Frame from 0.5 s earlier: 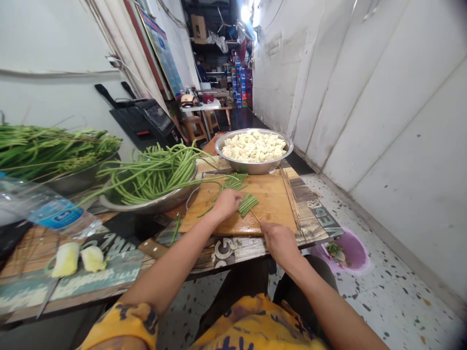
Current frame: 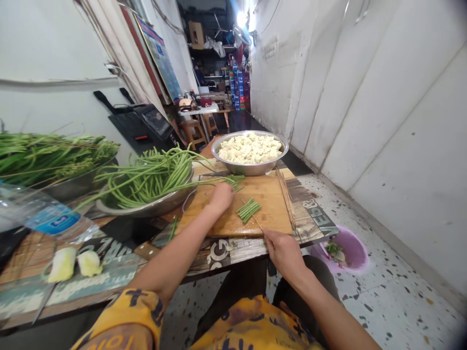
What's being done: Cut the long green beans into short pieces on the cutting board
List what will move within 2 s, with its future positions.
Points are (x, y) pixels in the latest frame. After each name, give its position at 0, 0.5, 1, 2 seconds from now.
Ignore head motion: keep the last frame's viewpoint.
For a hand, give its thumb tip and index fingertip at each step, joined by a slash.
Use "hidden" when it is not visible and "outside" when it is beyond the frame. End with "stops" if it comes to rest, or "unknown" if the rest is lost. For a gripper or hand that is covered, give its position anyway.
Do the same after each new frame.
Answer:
short green bean piece: (236, 190) (244, 197) stops
right hand: (267, 237)/(261, 234) (267, 237)/(262, 235) (267, 237)/(261, 236) (262, 224)/(259, 227)

